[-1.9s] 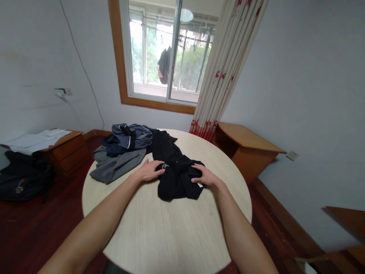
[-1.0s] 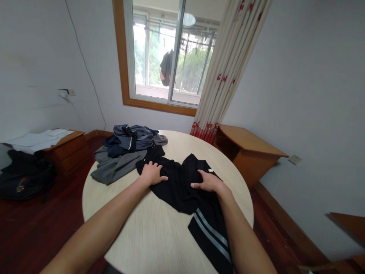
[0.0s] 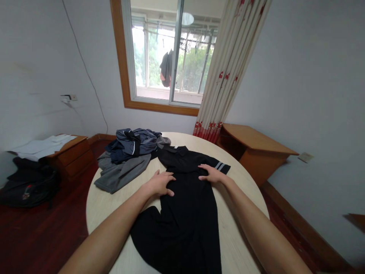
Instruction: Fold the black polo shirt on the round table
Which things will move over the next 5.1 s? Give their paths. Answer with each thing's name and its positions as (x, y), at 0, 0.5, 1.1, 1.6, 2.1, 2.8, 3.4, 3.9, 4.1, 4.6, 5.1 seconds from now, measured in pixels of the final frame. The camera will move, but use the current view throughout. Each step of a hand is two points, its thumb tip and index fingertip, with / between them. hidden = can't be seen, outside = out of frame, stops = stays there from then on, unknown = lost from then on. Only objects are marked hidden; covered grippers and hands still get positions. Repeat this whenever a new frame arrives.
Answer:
black polo shirt: (189, 198) (181, 191) (189, 198) (195, 201) (196, 204) (199, 212) (197, 216) (202, 201) (204, 202) (195, 198) (187, 199)
left hand: (173, 194)/(176, 180) (168, 177)/(166, 171) (160, 203)/(154, 201) (151, 209)/(141, 203) (166, 209)/(162, 204) (188, 224)/(184, 202) (158, 176)/(155, 175) (178, 157)/(177, 158) (179, 178)/(183, 168) (178, 147)/(172, 150) (149, 159)/(148, 158)
right hand: (200, 177)/(198, 166) (204, 189)/(193, 184) (224, 208)/(228, 208) (248, 212)/(244, 208) (224, 201)/(219, 192) (215, 196)/(216, 186) (200, 167)/(200, 164) (212, 153)/(211, 154) (217, 154)/(215, 155) (221, 156)/(220, 156) (212, 159)/(211, 161)

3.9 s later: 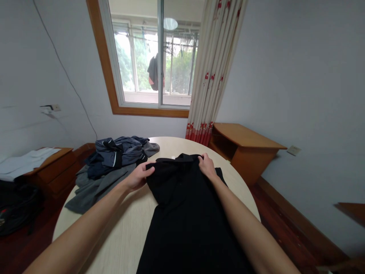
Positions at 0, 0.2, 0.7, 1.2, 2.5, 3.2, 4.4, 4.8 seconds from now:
black polo shirt: (189, 213) (192, 212) (183, 209) (174, 211) (182, 197) (179, 200) (178, 204) (178, 204)
left hand: (156, 169)/(159, 168) (162, 189)/(168, 178) (161, 155)/(156, 159) (130, 171)/(129, 170) (163, 154)/(163, 152) (164, 164)/(160, 157) (144, 155)/(144, 154) (136, 156)/(136, 148)
right hand: (199, 157)/(199, 158) (205, 158)/(204, 158) (209, 160)/(209, 159) (200, 163)/(200, 166) (204, 157)/(203, 155) (195, 162)/(199, 158) (190, 164)/(190, 162) (190, 168)/(190, 165)

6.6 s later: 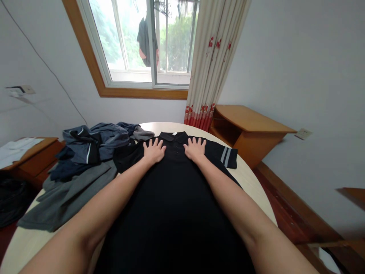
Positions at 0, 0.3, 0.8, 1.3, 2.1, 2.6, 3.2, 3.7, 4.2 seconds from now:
black polo shirt: (173, 189) (174, 195) (174, 190) (173, 180) (178, 190) (180, 205) (177, 192) (177, 193) (176, 190)
left hand: (167, 147)/(163, 141) (165, 159)/(161, 151) (165, 153)/(158, 145) (166, 144)/(160, 138) (170, 218)/(174, 193) (170, 228)/(173, 205) (135, 150)/(134, 146) (141, 134)/(137, 135) (150, 143)/(153, 140)
right hand: (183, 144)/(188, 139) (184, 154)/(188, 148) unknown

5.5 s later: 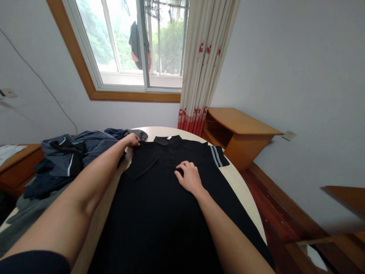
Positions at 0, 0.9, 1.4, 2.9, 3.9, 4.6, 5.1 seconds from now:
left hand: (140, 145)/(140, 143) (147, 152)/(144, 145) (152, 160)/(148, 152) (152, 161)/(151, 154) (150, 161)/(151, 155) (142, 152)/(139, 146) (148, 152)/(146, 146)

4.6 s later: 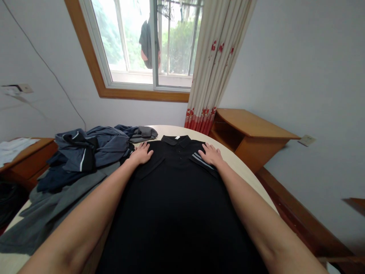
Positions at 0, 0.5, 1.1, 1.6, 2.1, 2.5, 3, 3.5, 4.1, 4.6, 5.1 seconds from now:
black polo shirt: (177, 194) (177, 192) (176, 189) (179, 197) (179, 197) (179, 197) (179, 197) (181, 203) (198, 208) (191, 200) (190, 197)
left hand: (152, 151)/(149, 144) (158, 151)/(155, 144) (158, 146)/(155, 140) (169, 185)/(169, 172) (157, 220)/(156, 196) (170, 267)/(171, 227) (122, 243)/(123, 214) outside/(119, 249) outside/(199, 241) (150, 151)/(152, 142) (164, 139)/(165, 136)
right hand: (199, 150)/(203, 145) (195, 151)/(200, 145) (195, 146)/(201, 142) (180, 176)/(182, 165) (201, 193)/(202, 180) (192, 217)/(192, 196) (197, 204)/(198, 190) (181, 196)/(180, 190) (180, 195)/(176, 187) (178, 206)/(170, 198) (182, 203)/(175, 196)

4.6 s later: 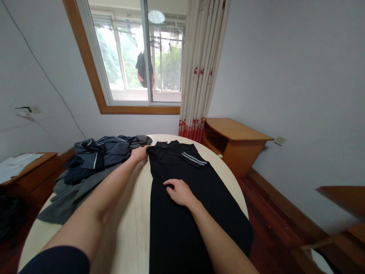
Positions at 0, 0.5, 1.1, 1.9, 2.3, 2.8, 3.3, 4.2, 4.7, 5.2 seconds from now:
black polo shirt: (184, 196) (182, 193) (182, 192) (184, 197) (184, 197) (174, 213) (174, 193) (173, 180) (176, 192) (176, 192)
left hand: (147, 154)/(148, 147) (158, 144)/(159, 142) (167, 150)/(163, 145) (165, 203)/(167, 187) outside outside (155, 253)/(167, 211) (160, 233)/(170, 207) (141, 193)/(149, 193) (144, 199)/(149, 200)
right hand: (168, 188)/(162, 184) (170, 187)/(165, 183) (170, 189)/(167, 185) (168, 190)/(166, 187) (177, 229)/(175, 224) (162, 203)/(159, 192) (150, 164)/(154, 156) (149, 154)/(152, 149) (141, 196)/(143, 184) (138, 267)/(137, 234)

